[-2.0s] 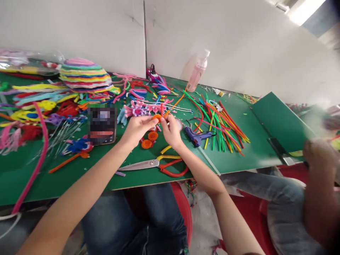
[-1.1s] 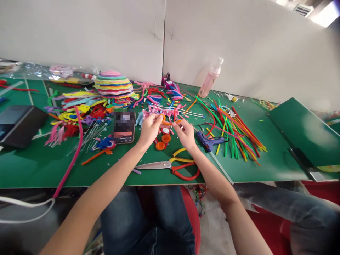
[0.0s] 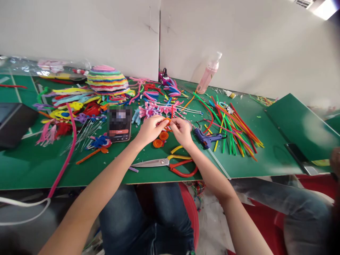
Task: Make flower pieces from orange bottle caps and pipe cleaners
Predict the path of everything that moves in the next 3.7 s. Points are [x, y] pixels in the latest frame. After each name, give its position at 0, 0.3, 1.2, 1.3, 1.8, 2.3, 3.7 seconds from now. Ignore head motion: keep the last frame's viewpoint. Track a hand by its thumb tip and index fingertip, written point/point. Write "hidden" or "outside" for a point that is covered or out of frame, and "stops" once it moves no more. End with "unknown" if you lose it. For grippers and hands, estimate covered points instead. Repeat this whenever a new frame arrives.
orange cap wrapped with orange pipe cleaner: [166, 122] [166, 120] [166, 125] [165, 124] [164, 119] [161, 111] [169, 118]
left hand: [169, 120]/[168, 125] [169, 118]/[167, 123] [170, 122]/[167, 125] [166, 121]/[164, 125] [162, 117]/[160, 121] [160, 110]/[159, 114] [172, 120]/[173, 123]

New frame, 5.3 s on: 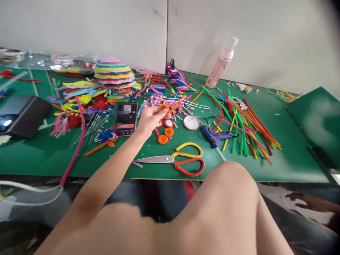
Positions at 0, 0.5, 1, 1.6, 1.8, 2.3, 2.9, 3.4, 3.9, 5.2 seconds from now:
orange cap wrapped with orange pipe cleaner: [165, 109] [162, 105] [167, 113] [169, 114] [169, 114] [168, 114] [170, 118] [172, 110] [169, 112] [169, 118]
left hand: [168, 106]/[167, 111] [167, 104]/[167, 108] [173, 116]/[168, 122] [171, 112]/[169, 115] [171, 110]/[169, 114] [172, 114]/[173, 115] [169, 121]/[171, 116] [174, 113]/[173, 110] [172, 112]/[172, 116] [175, 122]/[172, 124]

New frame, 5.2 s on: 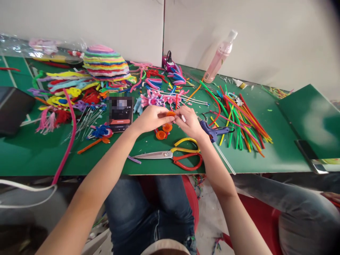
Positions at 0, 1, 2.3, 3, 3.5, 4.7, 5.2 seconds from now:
orange cap wrapped with orange pipe cleaner: [170, 114] [170, 111] [170, 112] [167, 106] [166, 107] [168, 109] [169, 110]
blue hot glue gun: [212, 132] [212, 132] [212, 132] [212, 132] [209, 132] [191, 131] [187, 132]
left hand: [176, 118]/[172, 120] [170, 108]/[170, 109] [172, 113]/[169, 113] [172, 107]/[171, 110] [169, 107]/[168, 110] [170, 110]/[167, 116] [171, 110]/[166, 119]
right hand: [174, 116]/[174, 119] [172, 111]/[173, 114] [171, 111]/[173, 115] [174, 108]/[174, 112] [218, 137]/[209, 131] [191, 131]/[190, 128] [188, 132]/[187, 130]

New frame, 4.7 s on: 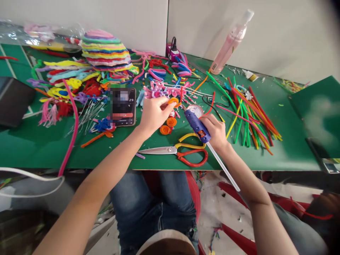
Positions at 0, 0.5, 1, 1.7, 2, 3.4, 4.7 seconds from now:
blue hot glue gun: [197, 127] [193, 127] [194, 126] [198, 124] [199, 124] [221, 124] [221, 124]
left hand: [175, 103]/[172, 111] [177, 104]/[171, 113] [177, 104]/[171, 114] [178, 104]/[172, 113] [177, 105]/[172, 113] [177, 98]/[175, 103] [180, 100]/[176, 108]
right hand: [198, 127]/[196, 124] [194, 127]/[193, 126] [191, 130]/[194, 127] [194, 127]/[198, 128] [194, 127]/[198, 128] [179, 105]/[178, 105] [181, 105]/[176, 104]

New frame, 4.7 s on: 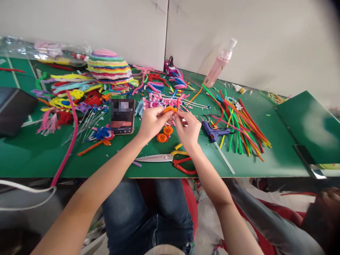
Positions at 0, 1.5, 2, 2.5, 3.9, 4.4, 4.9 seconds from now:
orange cap wrapped with orange pipe cleaner: [169, 110] [161, 103] [165, 106] [168, 108] [167, 109] [171, 114] [170, 114]
left hand: [176, 111]/[172, 118] [166, 103]/[162, 111] [169, 104]/[167, 109] [173, 108]/[171, 111] [173, 111]/[174, 113] [170, 111]/[172, 108] [169, 112]/[171, 111]
right hand: [176, 115]/[172, 114] [171, 106]/[171, 113] [172, 110]/[175, 109] [174, 111]/[177, 110] [174, 112]/[171, 110] stops

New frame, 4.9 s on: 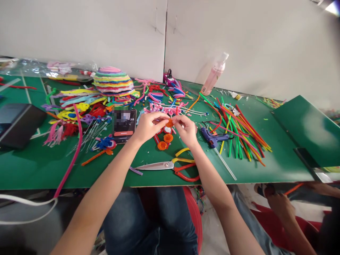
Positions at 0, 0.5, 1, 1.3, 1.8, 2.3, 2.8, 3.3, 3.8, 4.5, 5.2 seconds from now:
right hand: [173, 121]/[170, 121] [175, 120]/[182, 119] [174, 121]/[181, 122] [175, 120]/[182, 121] [174, 121]/[182, 121] [177, 120]/[185, 122] [177, 119]/[186, 123] [177, 118]/[178, 118] [174, 119]/[180, 120] [172, 120]/[178, 119] [170, 121]/[175, 120]

